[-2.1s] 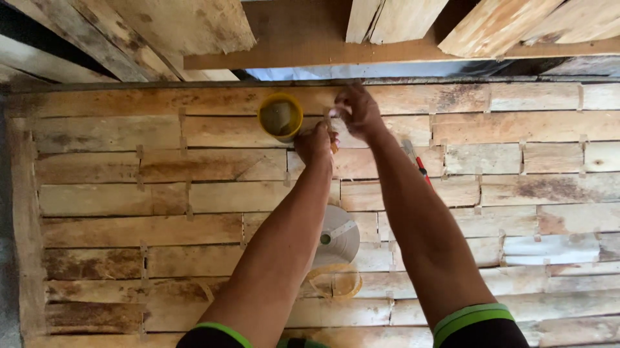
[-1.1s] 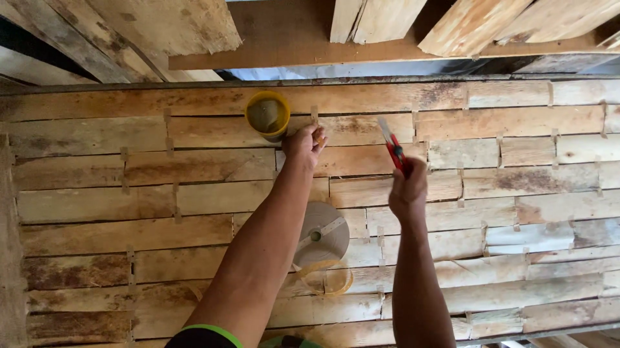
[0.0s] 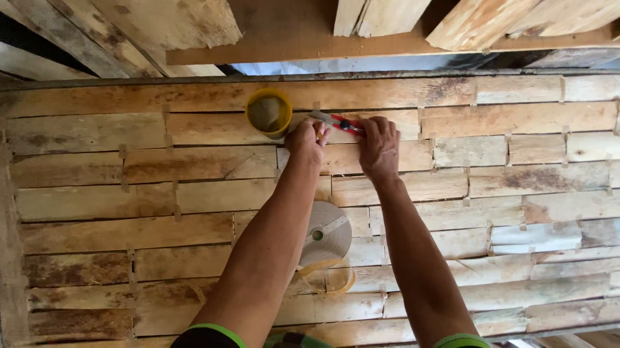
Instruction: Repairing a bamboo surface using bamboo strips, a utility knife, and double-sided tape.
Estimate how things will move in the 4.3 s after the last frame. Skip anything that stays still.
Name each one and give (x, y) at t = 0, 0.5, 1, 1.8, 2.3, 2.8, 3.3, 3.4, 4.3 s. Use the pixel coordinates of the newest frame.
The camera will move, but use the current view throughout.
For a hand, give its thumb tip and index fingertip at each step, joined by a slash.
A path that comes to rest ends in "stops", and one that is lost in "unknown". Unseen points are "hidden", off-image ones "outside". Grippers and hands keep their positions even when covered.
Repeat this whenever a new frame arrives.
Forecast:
red utility knife: (342, 124) (344, 128) (404, 140) (414, 151) stops
yellow cylindrical container: (268, 113) (268, 113) (268, 113) (268, 113) (268, 113) hidden hidden hidden (254, 101)
loose strip of double-sided tape: (310, 268) (311, 267) (306, 269) (293, 277) (288, 271) stops
left hand: (316, 122)/(315, 124) (314, 119)/(314, 120) (310, 159)/(314, 169) (191, 248)/(160, 243) (235, 143)/(174, 116) (290, 71)/(240, 23) (282, 69)/(235, 28) (282, 68)/(237, 27) (169, 84)/(152, 63)
right hand: (359, 134)/(360, 120) (358, 137)/(357, 123) (415, 162)/(419, 148) (310, 65)/(317, 61) (306, 64)/(317, 59) (304, 79)/(318, 53) (324, 66)/(321, 55) (307, 88)/(312, 62) (248, 139)/(264, 83)

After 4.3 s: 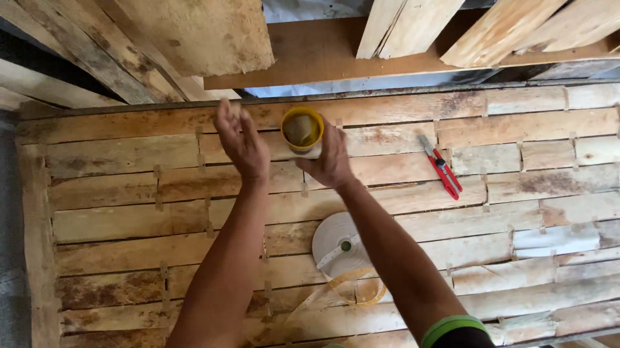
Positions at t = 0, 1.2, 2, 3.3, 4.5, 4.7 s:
yellow cylindrical container: (302, 130) (331, 117) (335, 123) stops
loose strip of double-sided tape: (332, 283) (332, 283) (332, 283) (300, 307) (305, 299) (306, 299)
left hand: (240, 119)/(224, 101) (277, 141)/(265, 115) (259, 176)/(260, 180) (279, 163)/(281, 167) (272, 135)/(270, 148) (277, 143)/(269, 151)
right hand: (296, 164)/(315, 116) (315, 140)/(336, 108) (345, 173)/(344, 162) (267, 156)/(267, 155) (268, 128)/(267, 116) (268, 126)/(268, 117)

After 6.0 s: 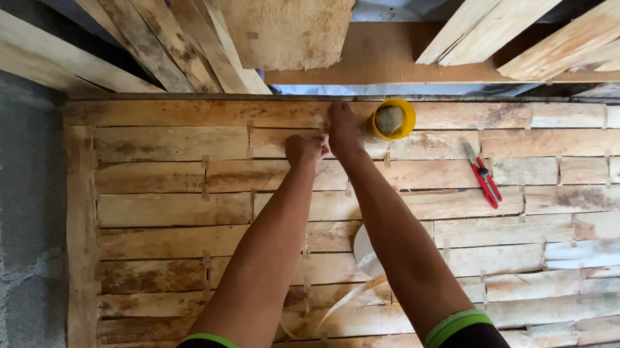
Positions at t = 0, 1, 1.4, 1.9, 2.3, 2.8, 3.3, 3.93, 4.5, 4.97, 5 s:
red utility knife: (482, 174) (483, 174) (382, 184) (355, 152) (353, 150) (355, 151) (351, 152) (406, 192) (480, 237) (478, 256) (478, 256)
loose strip of double-sided tape: (349, 297) (350, 294) (344, 299) (343, 304) (343, 303) (344, 304) (344, 305) (350, 312) (347, 321) (333, 342) (330, 344)
left hand: (324, 137)/(323, 144) (324, 132)/(322, 136) (322, 132)/(318, 134) (323, 131)/(320, 132) (321, 128)/(321, 131) (323, 131)/(323, 136) (322, 131)/(322, 136) (288, 161)/(293, 169) (254, 295)/(253, 291) (289, 319)/(288, 316) (290, 319)/(288, 317)
right hand: (335, 127)/(332, 109) (485, 191)/(490, 186) (390, 201)/(395, 189) (358, 164)/(365, 158) (356, 164)/(361, 154) (359, 164)/(363, 153) (355, 162)/(358, 154) (414, 207)/(414, 197) (470, 251)/(493, 243) (358, 291)/(355, 278) (338, 302)/(334, 283)

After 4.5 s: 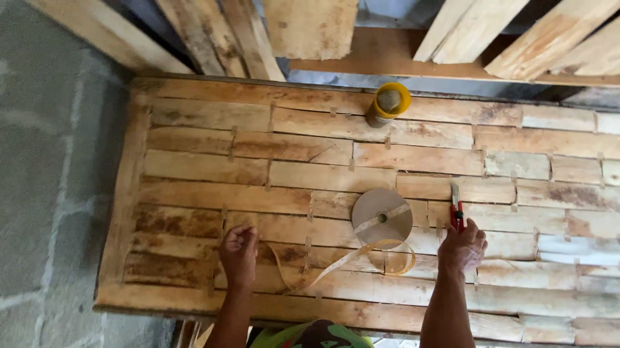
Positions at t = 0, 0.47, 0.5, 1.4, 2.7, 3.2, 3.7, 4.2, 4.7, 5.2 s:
loose strip of double-sided tape: (329, 270) (311, 278) (307, 278) (267, 290) (289, 277) hidden hidden hidden (302, 289) (346, 281)
left hand: (251, 230)/(252, 229) (277, 244)/(277, 244) (278, 244)/(277, 245) (219, 195)/(217, 197) (220, 104)/(224, 116) stops
right hand: (449, 227)/(469, 219) (338, 232)/(336, 220) (320, 238)/(318, 221) (212, 189)/(211, 179) (213, 92)/(212, 83) (215, 97)/(215, 81) (224, 96)/(234, 83) (217, 103)/(231, 84) (228, 105)/(232, 87) (425, 205)/(427, 202)

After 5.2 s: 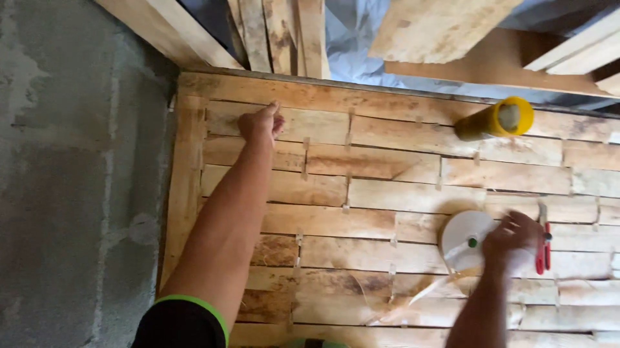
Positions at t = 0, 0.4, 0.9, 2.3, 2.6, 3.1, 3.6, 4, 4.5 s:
red utility knife: (544, 240) (546, 235) (535, 225) (288, 97) (285, 98) (281, 227) (270, 300) (292, 301) (292, 301)
loose strip of double-sided tape: (421, 294) (424, 291) (426, 286) (401, 296) (401, 296) (438, 283) (419, 303) stops
left hand: (275, 102)/(274, 111) (272, 95)/(274, 103) (279, 93)/(278, 97) (271, 101)/(274, 102) (270, 100)/(273, 101) (212, 158)/(215, 166) (246, 248)/(250, 247) (277, 281)/(280, 280) (293, 296)/(294, 294)
right hand: (504, 218)/(505, 215) (528, 242)/(548, 244) (529, 235)/(534, 232) (303, 102)/(304, 97) (300, 103)/(299, 96) (303, 219)/(289, 224) (293, 291)/(284, 284) (284, 285)/(280, 275) (299, 297)/(297, 289)

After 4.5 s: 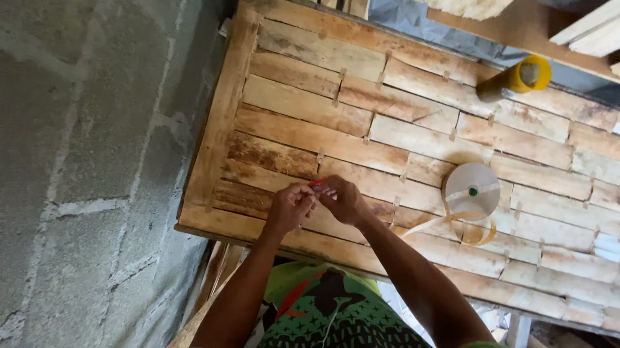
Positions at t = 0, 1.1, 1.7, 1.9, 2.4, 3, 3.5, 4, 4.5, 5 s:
loose strip of double-sided tape: (421, 227) (450, 202) stops
left hand: (312, 197)/(313, 196) (318, 154)/(315, 131) (318, 152)/(314, 132) (317, 151)/(314, 131) stops
right hand: (320, 195)/(318, 189) (349, 125)/(351, 124) (329, 123)/(325, 124) (326, 120)/(326, 120) (327, 121)/(328, 119) (331, 127)/(326, 127) (321, 127)/(327, 119) (320, 125)/(335, 112) (318, 120)/(336, 112) (319, 120)/(338, 113)

